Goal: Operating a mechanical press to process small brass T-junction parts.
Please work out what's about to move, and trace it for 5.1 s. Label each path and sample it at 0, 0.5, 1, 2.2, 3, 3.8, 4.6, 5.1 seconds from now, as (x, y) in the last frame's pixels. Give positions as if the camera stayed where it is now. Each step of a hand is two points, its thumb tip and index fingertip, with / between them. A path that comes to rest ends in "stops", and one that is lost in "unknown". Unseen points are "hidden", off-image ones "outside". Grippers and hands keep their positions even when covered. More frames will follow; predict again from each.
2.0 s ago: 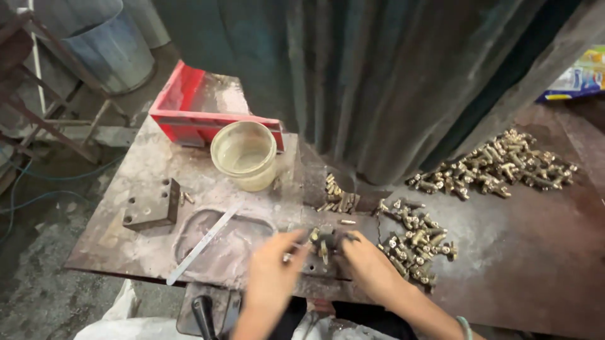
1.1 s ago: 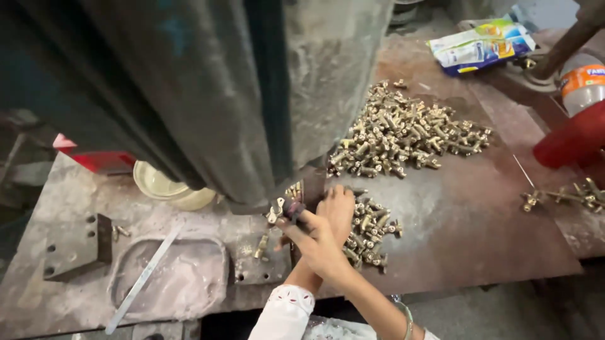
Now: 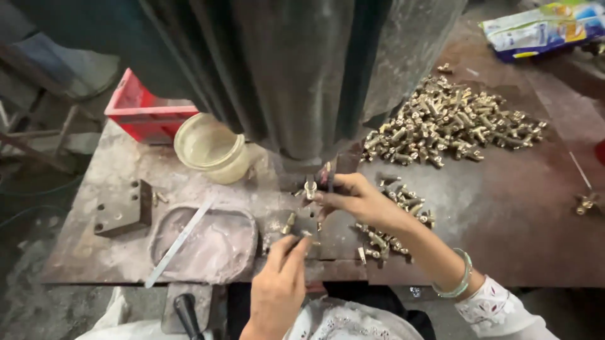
dark hand tool with metal lever: (321, 181) (321, 177) (318, 183) (320, 180) (320, 186) (317, 228) (323, 189) (320, 182)
brass T-junction part: (288, 224) (288, 224) (288, 224) (288, 224) (277, 244) (269, 245) (302, 196) hidden
brass T-junction part: (307, 238) (281, 226) stops
left hand: (300, 259)/(303, 239) (349, 262)/(350, 253) (228, 261)/(231, 250) (289, 255)/(283, 250) (273, 248)/(266, 231) (283, 237)/(279, 220) (311, 201)/(295, 183) (357, 224)/(359, 224)
right hand: (319, 194)/(310, 194) (314, 196)/(310, 196) (317, 198)/(308, 197) (316, 196)/(308, 190) (315, 197)/(308, 197) (323, 231)/(315, 226) (317, 210)/(309, 198) (312, 192)/(309, 194)

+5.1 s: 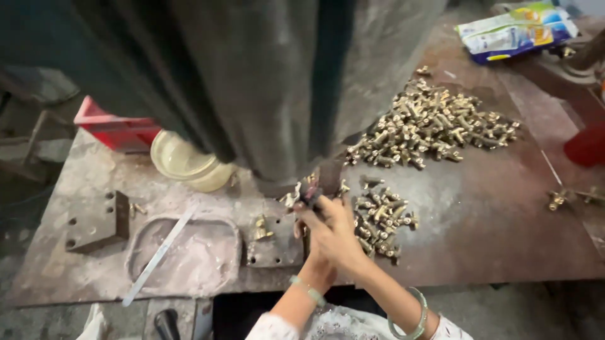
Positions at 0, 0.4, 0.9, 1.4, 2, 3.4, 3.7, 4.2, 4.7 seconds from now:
dark hand tool with metal lever: (305, 195) (306, 192) (301, 198) (310, 198) (306, 194) (309, 203) (306, 203) (307, 203) (312, 206)
brass T-junction part: (261, 229) (261, 229) (261, 229) (261, 229) (261, 229) (250, 246) (261, 266) (239, 231) (214, 241)
left hand: (345, 234)/(347, 234) (336, 253)/(338, 240) (295, 257)/(285, 248) (297, 275)/(303, 269) (218, 279)/(216, 269) (263, 248)/(258, 235) (270, 270)/(262, 253) (254, 235)/(240, 212) (245, 246)/(212, 219)

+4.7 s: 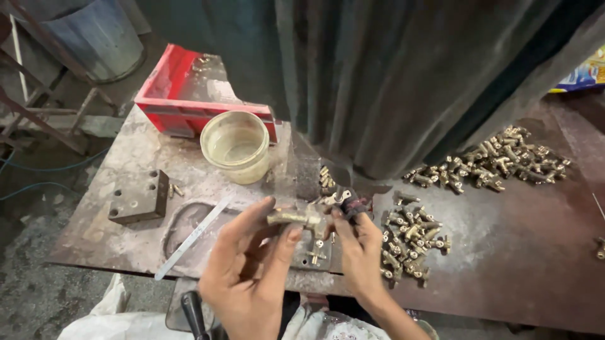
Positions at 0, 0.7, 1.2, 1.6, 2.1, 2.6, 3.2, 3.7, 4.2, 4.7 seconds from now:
dark hand tool with metal lever: (351, 206) (346, 206) (343, 222) (335, 306) (331, 227) (354, 204) (350, 195) (348, 202) (341, 196) (345, 196)
brass T-junction part: (298, 220) (288, 240) hidden hidden hidden hidden hidden hidden hidden hidden
left hand: (293, 233)/(265, 202) (287, 247)/(274, 225) (316, 239)/(326, 218) (310, 316)/(316, 299) (324, 241)/(316, 223) (325, 237)/(331, 230) (370, 243)/(376, 234) (312, 273)/(323, 248) (346, 264)/(350, 250) (240, 269)/(243, 258)
right hand: (338, 214)/(332, 212) (341, 213)/(333, 212) (337, 230)/(330, 226) (339, 311)/(336, 300) (332, 248)/(319, 227) (346, 213)/(339, 213) (341, 210)/(338, 210) (345, 214)/(332, 199) (339, 210)/(333, 208) (343, 211)/(335, 208)

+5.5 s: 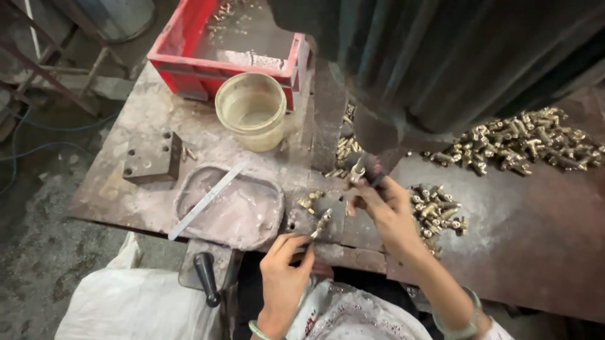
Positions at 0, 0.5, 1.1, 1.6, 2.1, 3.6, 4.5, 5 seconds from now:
dark hand tool with metal lever: (367, 169) (413, 170) (358, 175) (354, 169) (359, 185) (339, 169) (340, 164) (340, 177)
brass T-junction part: (310, 201) (310, 201) (313, 194) (318, 190) hidden (318, 199) (317, 204) (316, 207)
left hand: (310, 246)/(307, 238) (318, 223)/(305, 215) (313, 204)/(302, 181) (320, 198)/(297, 167) (305, 192)/(309, 165) (310, 228)/(315, 213) (313, 225)/(321, 196) (318, 214)/(312, 194)
right hand: (362, 185)/(353, 183) (398, 172)/(394, 167) (370, 171)/(354, 165) (372, 157)/(347, 157) (376, 168)/(353, 171) (328, 176)/(335, 193) (338, 152)/(340, 175) (331, 181)/(336, 194)

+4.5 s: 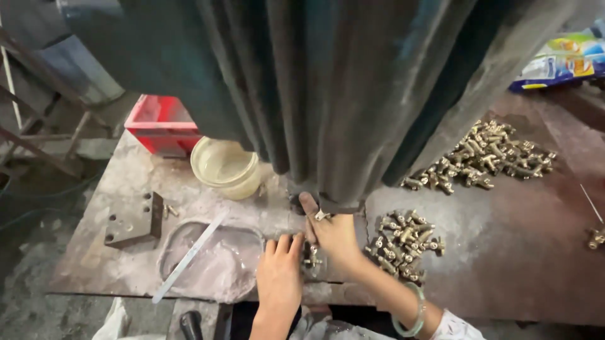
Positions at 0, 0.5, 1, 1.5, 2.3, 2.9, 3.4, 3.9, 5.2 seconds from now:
dark hand tool with metal lever: (308, 207) (310, 218) (313, 203) (313, 207) (312, 206) (327, 307) (323, 249) (313, 208) (305, 218)
brass T-junction part: (293, 247) (293, 249) (298, 265) (291, 248) (288, 248) (286, 248) (286, 248) hidden hidden
left hand: (294, 267)/(298, 237) (297, 256)/(288, 237) (300, 274)/(290, 254) (290, 256)/(279, 235) (313, 238)/(320, 220) (289, 316)/(300, 303) (314, 260)/(304, 247) (302, 264)/(290, 243) (325, 282)/(328, 270)
right hand: (304, 196)/(310, 217) (302, 224)/(309, 235) (304, 201)/(314, 231) (306, 204)/(313, 228) (312, 219)/(306, 209) (340, 299)/(333, 291) (323, 265)/(322, 249) (307, 203)/(312, 221) (305, 230)/(296, 223)

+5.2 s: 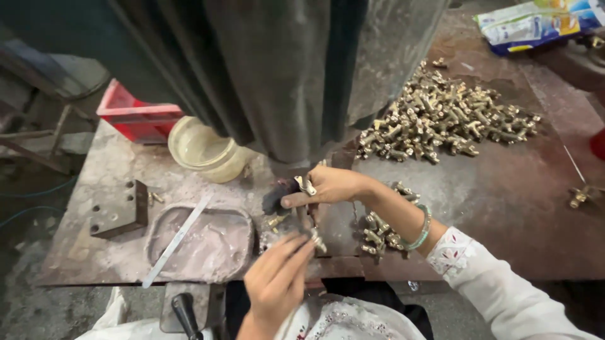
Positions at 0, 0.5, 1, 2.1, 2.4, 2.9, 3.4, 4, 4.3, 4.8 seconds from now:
dark hand tool with metal lever: (286, 192) (285, 195) (296, 168) (296, 175) (297, 180) (296, 173) (297, 180) (310, 212) (308, 237) (310, 224)
brass T-junction part: (277, 221) (277, 221) (277, 221) (277, 221) (277, 221) (277, 221) (276, 239) (279, 222) (280, 216) (280, 216)
brass T-junction part: (318, 242) (290, 242) (262, 242) (262, 242) (262, 242) (262, 242) (262, 242) (262, 242) hidden hidden
left hand: (307, 252)/(309, 240) (315, 235)/(319, 218) (272, 265)/(279, 253) (261, 254)/(259, 246) (273, 260)/(269, 252) (277, 242)/(269, 231) (286, 243)/(279, 223) (286, 224)/(286, 208) (305, 256)/(296, 239) (278, 234)/(271, 221)
right hand: (286, 204)/(279, 198) (283, 204)/(279, 203) (282, 175)/(283, 183) (288, 176)/(287, 183) (287, 176)/(290, 189) (283, 178)/(285, 189) (287, 181)/(299, 205) (301, 205)/(295, 199) (317, 257)/(306, 238) (314, 245)/(301, 233)

